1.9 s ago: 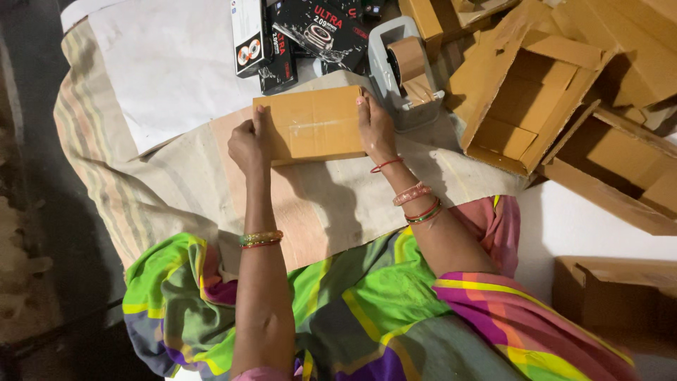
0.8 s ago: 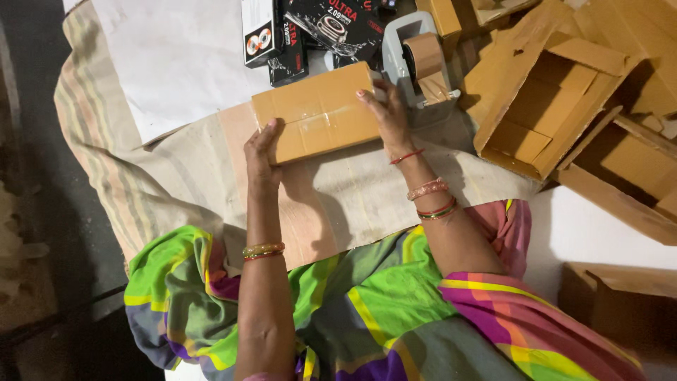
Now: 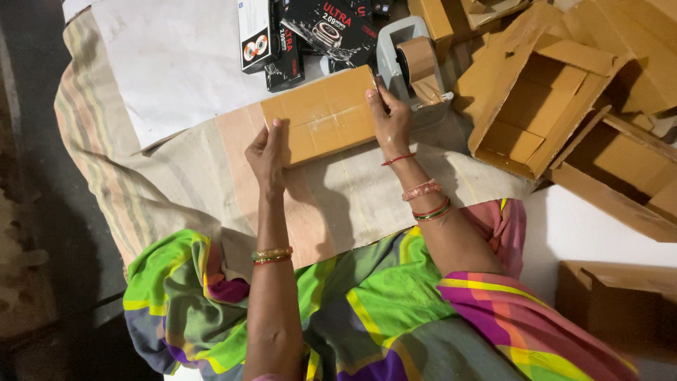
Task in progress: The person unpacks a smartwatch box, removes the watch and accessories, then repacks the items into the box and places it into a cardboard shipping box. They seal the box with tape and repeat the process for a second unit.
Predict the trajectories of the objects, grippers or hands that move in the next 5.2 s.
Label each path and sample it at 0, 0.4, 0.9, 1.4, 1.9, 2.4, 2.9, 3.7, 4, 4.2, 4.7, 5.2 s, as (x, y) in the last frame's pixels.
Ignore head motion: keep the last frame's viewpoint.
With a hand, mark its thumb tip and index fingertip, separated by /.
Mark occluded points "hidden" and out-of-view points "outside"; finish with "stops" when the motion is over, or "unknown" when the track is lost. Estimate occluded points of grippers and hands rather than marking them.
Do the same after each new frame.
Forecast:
taped brown cardboard box: (320, 116) (329, 112) (332, 111) (325, 110) (316, 117) (322, 118) (316, 119) (317, 125) (314, 122) (318, 122) (313, 128) (320, 135)
left hand: (277, 123)/(278, 117) (290, 130)/(274, 119) (291, 124)/(275, 124) (286, 135)/(282, 127) (274, 130)/(280, 128) (268, 124)/(279, 129) (267, 127)/(280, 131) (269, 159)/(270, 138) (323, 145)/(287, 122) (315, 140)/(276, 119) (284, 136)/(268, 131) (290, 150)/(261, 139)
right hand: (371, 91)/(374, 81) (378, 89)/(384, 76) (380, 92)/(378, 83) (373, 89)/(373, 75) (350, 103)/(362, 75) (292, 145)/(291, 107) (358, 97)/(367, 91) (374, 106)/(357, 96) (305, 152)/(296, 117) (317, 140)/(314, 107) (347, 112)/(356, 77) (357, 106)/(360, 80)

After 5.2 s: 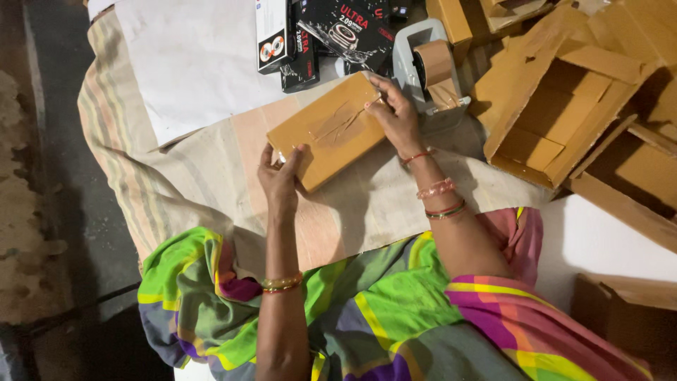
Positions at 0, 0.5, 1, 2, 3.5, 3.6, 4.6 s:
taped brown cardboard box: (329, 131) (166, 31) (201, 66) stops
black ULTRA smartwatch box lid: (346, 28) (346, 28) (346, 28) (337, 33) (345, 105) (344, 106) (347, 99)
left hand: (298, 146)/(270, 134) (174, 64)/(141, 17) (226, 82)/(219, 40) (312, 50)/(316, 60) (336, 119)/(325, 99) (335, 119)/(324, 98) (326, 120)/(327, 102)
right hand: (367, 102)/(370, 75) (374, 96)/(401, 59) (365, 101)/(393, 61) (374, 92)/(393, 58) (352, 140)/(354, 96) (352, 140)/(353, 96) (356, 125)/(356, 94)

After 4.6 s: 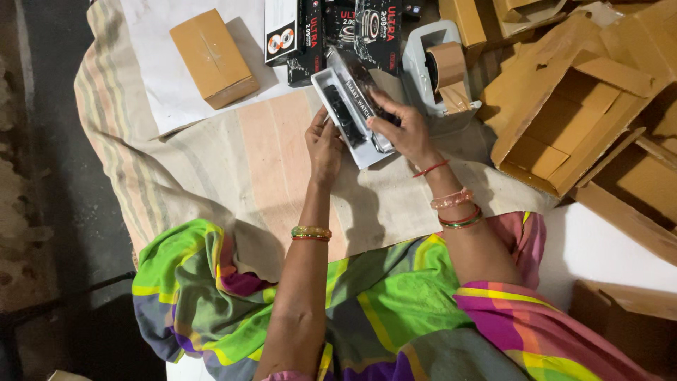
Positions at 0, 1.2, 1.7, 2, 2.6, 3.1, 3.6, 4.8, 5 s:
black ULTRA smartwatch box lid: (365, 97) (386, 78) (360, 108) stops
white tray with smartwatch and accessories: (349, 119) (319, 130) (318, 129) (318, 127) (321, 125) (390, 59) (365, 65) (330, 107) (322, 110)
left hand: (334, 120)/(335, 102) (286, 128)/(291, 119) (285, 127)/(293, 120) (284, 125)/(293, 120) (283, 125)/(298, 117) (274, 128)/(297, 109) (310, 129)/(310, 112) (313, 129)/(314, 119) (309, 129)/(309, 121)
right hand: (365, 126)/(366, 96) (394, 101)/(389, 68) (366, 111)/(371, 90) (361, 120)/(361, 108) (343, 147)/(348, 108) (404, 86)/(409, 69) (372, 101)/(382, 78) (351, 118)/(354, 90) (368, 110)/(365, 98)

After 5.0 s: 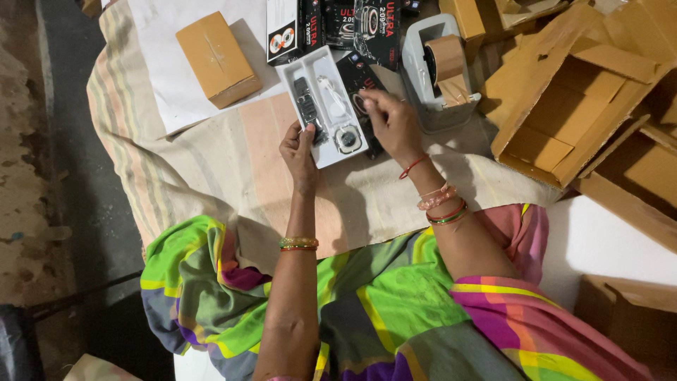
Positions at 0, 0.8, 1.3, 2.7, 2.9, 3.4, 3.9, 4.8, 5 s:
black ULTRA smartwatch box lid: (362, 97) (375, 89) (347, 93) (339, 111) (339, 109) stops
left hand: (310, 127)/(311, 119) (305, 125)/(308, 118) (318, 119)/(326, 126) (326, 120)/(327, 121) (328, 120)/(325, 115) (339, 130)/(318, 105) (338, 127)/(321, 109) (332, 125)/(319, 119) (332, 125)/(320, 119)
right hand: (367, 107)/(364, 94) (374, 137)/(387, 73) (354, 135)/(374, 83) (341, 176)/(337, 116) (342, 173)/(350, 107) (344, 171)/(348, 109) (344, 167)/(347, 109) (353, 167)/(347, 114) (350, 165)/(350, 116)

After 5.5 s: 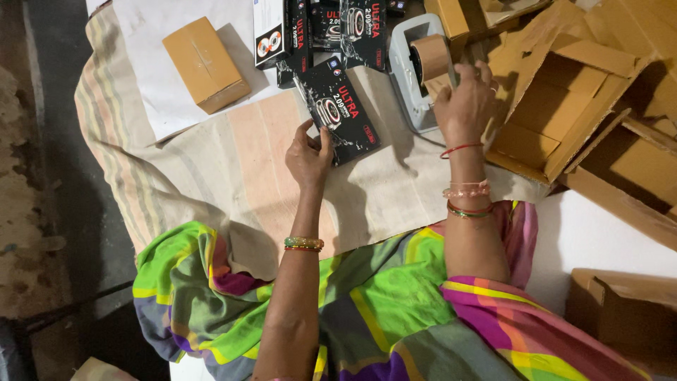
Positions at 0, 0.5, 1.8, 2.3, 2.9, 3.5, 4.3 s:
black ULTRA smartwatch box lid: (337, 110) (337, 111) (333, 116) (329, 113) (335, 107) (338, 103) (390, 59)
open brown cardboard shipping box: (555, 108) (555, 108) (548, 106) (433, 90) (334, 119) (283, 127) (326, 120)
left hand: (324, 128)/(311, 122) (324, 129)/(311, 123) (327, 132)/(309, 126) (312, 139)/(277, 117) (335, 178)/(275, 142) (273, 169)/(215, 137) (318, 159)/(276, 115)
right hand: (446, 88)/(457, 70) (441, 94)/(454, 87) (536, 74)/(583, 58) (404, 86)/(411, 85) (398, 63)/(400, 59) (365, 95)/(359, 80) (376, 92)/(393, 31)

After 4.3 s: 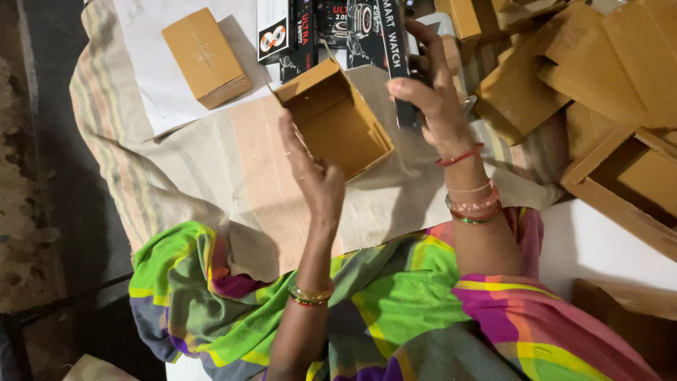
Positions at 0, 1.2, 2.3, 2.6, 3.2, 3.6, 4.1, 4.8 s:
black ULTRA smartwatch box lid: (402, 58) (349, 109) (350, 111) (347, 111) (342, 110) (344, 110) (356, 112) (356, 112)
open brown cardboard shipping box: (334, 122) (350, 104) (349, 103) (350, 104) (347, 103) (349, 102) (352, 103) (357, 104)
left hand: (325, 160)/(283, 114) (294, 110)/(295, 86) (308, 116)/(305, 94) (308, 116)/(312, 94) (329, 126)/(313, 111) (331, 125)/(312, 110) (333, 120)/(311, 91) (347, 121)/(313, 77)
right hand: (388, 94)/(408, 30) (365, 154)/(362, 102) (388, 146)/(377, 122) (380, 136)/(370, 140) (375, 137)/(363, 126) (374, 140)/(346, 129) (376, 114)/(368, 71) (405, 100)/(393, 72)

